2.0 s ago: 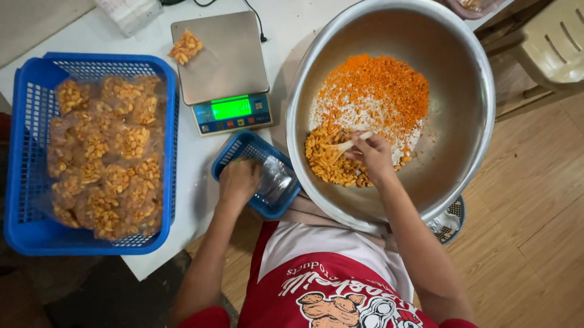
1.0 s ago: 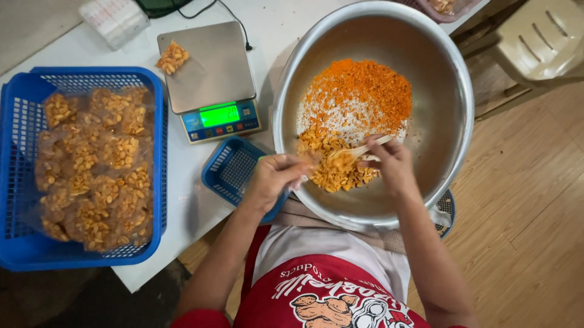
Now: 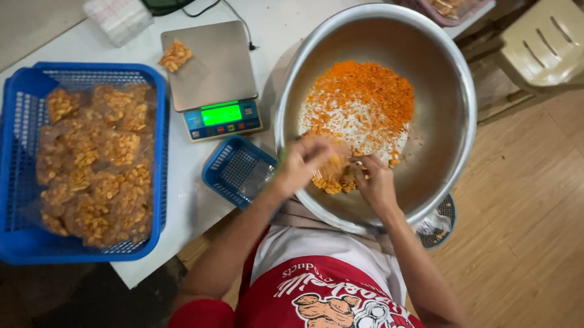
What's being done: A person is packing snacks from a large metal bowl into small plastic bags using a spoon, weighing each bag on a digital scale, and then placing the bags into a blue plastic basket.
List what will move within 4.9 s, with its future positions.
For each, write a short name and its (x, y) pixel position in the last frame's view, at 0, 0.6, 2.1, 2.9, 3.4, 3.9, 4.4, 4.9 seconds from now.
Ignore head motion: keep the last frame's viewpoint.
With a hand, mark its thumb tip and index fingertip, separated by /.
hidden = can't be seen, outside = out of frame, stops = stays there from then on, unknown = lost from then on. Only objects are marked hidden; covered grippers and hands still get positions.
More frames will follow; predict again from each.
cream plastic spoon: (358, 168) (362, 166) (390, 156) (334, 159) (365, 147) (390, 137) (362, 157) (337, 151)
small clear snack bag: (328, 164) (222, 52) (222, 52) (222, 52) (222, 52) (222, 52) (222, 52) (224, 65)
small clear snack bag: hidden hidden hidden (260, 185) (322, 170) (338, 166) (184, 57) (177, 59)
left hand: (331, 154)/(330, 149) (178, 67)/(177, 65) (255, 173)/(236, 162) (264, 167)/(268, 164) (327, 178)/(323, 164) (352, 173)/(354, 155) (190, 48)/(194, 51) (204, 51)/(209, 52)
right hand: (353, 166)/(352, 161) (367, 160)/(367, 155) (395, 147)/(397, 148) (332, 150)/(331, 150) (378, 139)/(378, 142) (404, 142)/(400, 138) (367, 151)/(364, 147) (347, 143)/(346, 139)

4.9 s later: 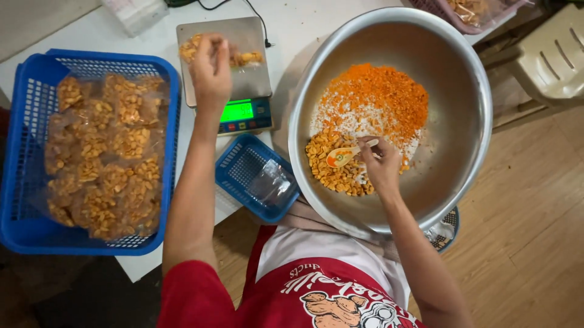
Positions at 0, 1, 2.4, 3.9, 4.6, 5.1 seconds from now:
cream plastic spoon: (350, 152) (402, 136) (372, 142) (411, 139) (392, 151) (431, 136)
small clear snack bag: (243, 58) (336, 171) hidden hidden hidden hidden
small clear snack bag: hidden hidden (267, 175) (351, 166) (343, 173) (360, 169)
left hand: (224, 44)/(229, 44) (339, 191)/(344, 158) (263, 182)/(249, 169) (352, 183)/(355, 155) (346, 188)/(355, 157) (366, 170)/(369, 166)
right hand: (361, 144)/(361, 141) (422, 127)/(421, 125) (372, 125)/(377, 121) (415, 137)/(410, 130) (407, 143)/(407, 139) (456, 131)/(456, 131)

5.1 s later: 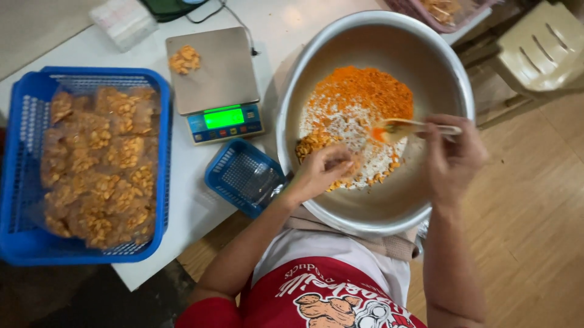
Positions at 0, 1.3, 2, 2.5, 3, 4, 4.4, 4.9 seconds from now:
cream plastic spoon: (409, 128) (376, 161) (375, 165) (357, 162) (328, 167) (346, 163) (370, 154) (383, 147)
small clear snack bag: (184, 60) (337, 175) (349, 187) (103, 228) stops
small clear snack bag: (345, 164) (230, 61) stops
small clear snack bag: hidden hidden hidden hidden hidden (275, 185) (332, 173) (328, 164)
left hand: (351, 165)/(355, 162) (336, 169)/(341, 156) (344, 168)/(352, 169) (128, 225)/(118, 209) (252, 188)/(239, 175) (284, 169)/(284, 165) (338, 180)/(337, 162) (335, 185)/(334, 151)
right hand: (432, 122)/(431, 122) (378, 157)/(377, 154) (372, 166)/(372, 162) (363, 153)/(363, 149) (345, 190)/(336, 181) (355, 154)/(352, 154) (387, 147)/(385, 149) (386, 134)/(392, 139)

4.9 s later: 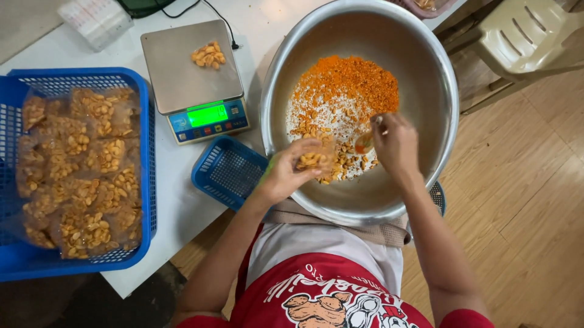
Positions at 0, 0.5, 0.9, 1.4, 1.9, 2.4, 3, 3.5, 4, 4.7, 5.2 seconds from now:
cream plastic spoon: (370, 137) (343, 141) (368, 128) (377, 136) (358, 147) (355, 142) (319, 148) (369, 141) (320, 146) (367, 121) (368, 120)
small clear snack bag: (208, 56) (208, 56) (208, 56) (208, 56) (184, 85) hidden hidden hidden hidden hidden hidden
small clear snack bag: (315, 158) (306, 160) (326, 155) (189, 55) (168, 61) stops
small clear snack bag: hidden hidden hidden hidden hidden hidden hidden (229, 167) (249, 177) (314, 157) (325, 156)
left hand: (322, 179)/(320, 143) (312, 177)/(312, 143) (329, 175)/(325, 140) (192, 46)/(193, 41) (170, 71)/(168, 65) (220, 177)/(207, 164) (241, 170)/(241, 179) (227, 171)/(230, 165) (251, 162)/(253, 150) (321, 165)/(316, 154) (329, 170)/(329, 140)
right hand: (371, 124)/(378, 129) (351, 128)/(349, 127) (378, 139)/(373, 135) (390, 131)/(391, 128) (366, 140)/(365, 136) (363, 127)/(361, 124) (328, 133)/(327, 134) (377, 135)/(380, 134) (318, 139)/(316, 136) (388, 102)/(384, 101) (376, 129)/(373, 125)

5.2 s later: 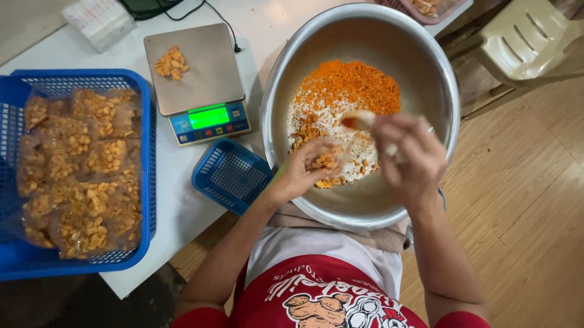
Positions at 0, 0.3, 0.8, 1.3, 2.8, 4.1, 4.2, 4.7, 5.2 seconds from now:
cream plastic spoon: (370, 126) (349, 138) (338, 140) (348, 137) (370, 143) outside (515, 131) (549, 133) (580, 155)
large metal bowl: (360, 117) (360, 117) (360, 117) (360, 117) (360, 117) (529, 104) (430, 125) (466, 80) (538, 66)
small clear snack bag: (172, 65) (172, 65) (172, 65) (257, 131) (71, 218) hidden hidden hidden hidden
small clear snack bag: (326, 160) (283, 102) (216, 57) stops
left hand: (330, 174)/(330, 144) (282, 105)/(285, 98) (174, 79)/(167, 74) (272, 148)/(262, 118) (87, 206)/(57, 209) (367, 120)/(360, 89) (323, 120)/(314, 98) (333, 113)/(326, 81) (341, 137)/(340, 102)
right hand: (377, 135)/(375, 130) (356, 128)/(352, 123) (345, 132)/(342, 128) (360, 128)/(358, 124) (379, 142)/(379, 137) outside (564, 124)/(556, 125) outside unknown

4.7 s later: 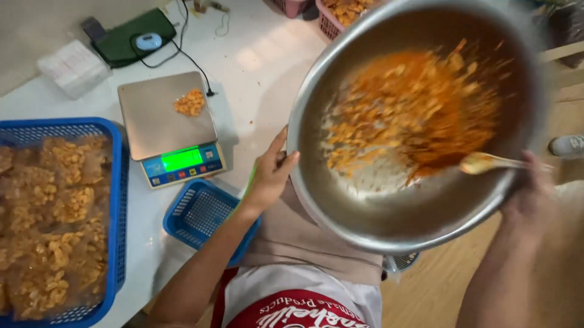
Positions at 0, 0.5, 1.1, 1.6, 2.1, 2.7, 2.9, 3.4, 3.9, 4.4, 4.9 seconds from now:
cream plastic spoon: (497, 163) (525, 183) (564, 209) (512, 190) (467, 170) (437, 139) (470, 134) (399, 147) (367, 201) (350, 185) (355, 187)
large metal bowl: (417, 120) (465, 115) (469, 139) (412, 167) (388, 171) (359, 154) (374, 120) (332, 152) (337, 151) stops
left hand: (296, 155)/(289, 125) (303, 179)/(302, 145) (312, 196)/(311, 170) (279, 200)/(273, 175) (290, 186)/(280, 166) (260, 193)/(248, 171) (253, 218)/(239, 199) (256, 211)/(247, 191) (177, 209)/(178, 198) (90, 86)/(76, 74) (101, 85)/(42, 43)

